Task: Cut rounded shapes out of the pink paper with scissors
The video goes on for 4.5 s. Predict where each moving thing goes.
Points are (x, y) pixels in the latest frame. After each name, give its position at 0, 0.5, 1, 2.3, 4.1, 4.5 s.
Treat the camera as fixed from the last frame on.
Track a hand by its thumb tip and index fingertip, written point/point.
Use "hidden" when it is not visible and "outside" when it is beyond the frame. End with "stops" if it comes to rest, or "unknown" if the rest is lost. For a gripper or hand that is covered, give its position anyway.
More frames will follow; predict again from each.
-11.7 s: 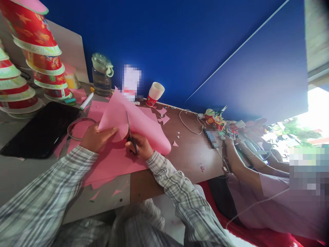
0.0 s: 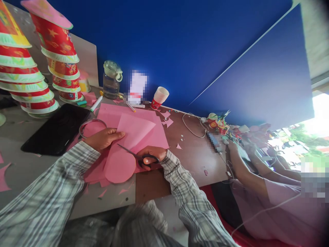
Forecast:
black-handled scissors: (137, 156) (136, 157) (137, 157) (136, 128) (129, 124) (130, 122)
pink paper sheet: (130, 141) (130, 142) (131, 141) (133, 113) (129, 109) (129, 107)
left hand: (126, 134)/(126, 138) (127, 135)/(127, 139) (130, 136)/(128, 139) (111, 124)/(116, 109) (109, 118)/(110, 122) (109, 117)/(110, 116)
right hand: (144, 162)/(144, 167) (144, 164)/(143, 167) (143, 162)/(145, 167) (136, 132)/(131, 136) (128, 129)/(125, 132) (133, 128)/(124, 130)

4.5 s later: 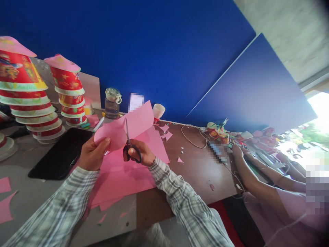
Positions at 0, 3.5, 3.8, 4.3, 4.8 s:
black-handled scissors: (129, 143) hidden (123, 156) (127, 165) (131, 161)
pink paper sheet: (127, 128) hidden (129, 188) (130, 193) (129, 189)

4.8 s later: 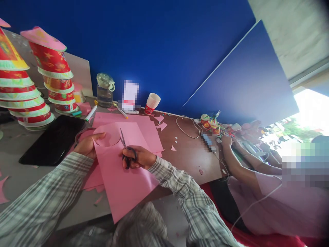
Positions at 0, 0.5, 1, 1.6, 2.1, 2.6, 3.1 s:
black-handled scissors: (125, 148) (124, 144) (121, 140) (122, 140) (127, 144) (144, 140) (138, 130)
pink paper sheet: (124, 174) (124, 170) (125, 166) (127, 162) (131, 163) (129, 162) (128, 161)
right hand: (122, 149)/(122, 156) (116, 147)/(119, 150) (113, 148)/(119, 148) (116, 148)/(120, 145) (126, 152)/(125, 147) (144, 147)/(139, 141) (133, 134)/(133, 128)

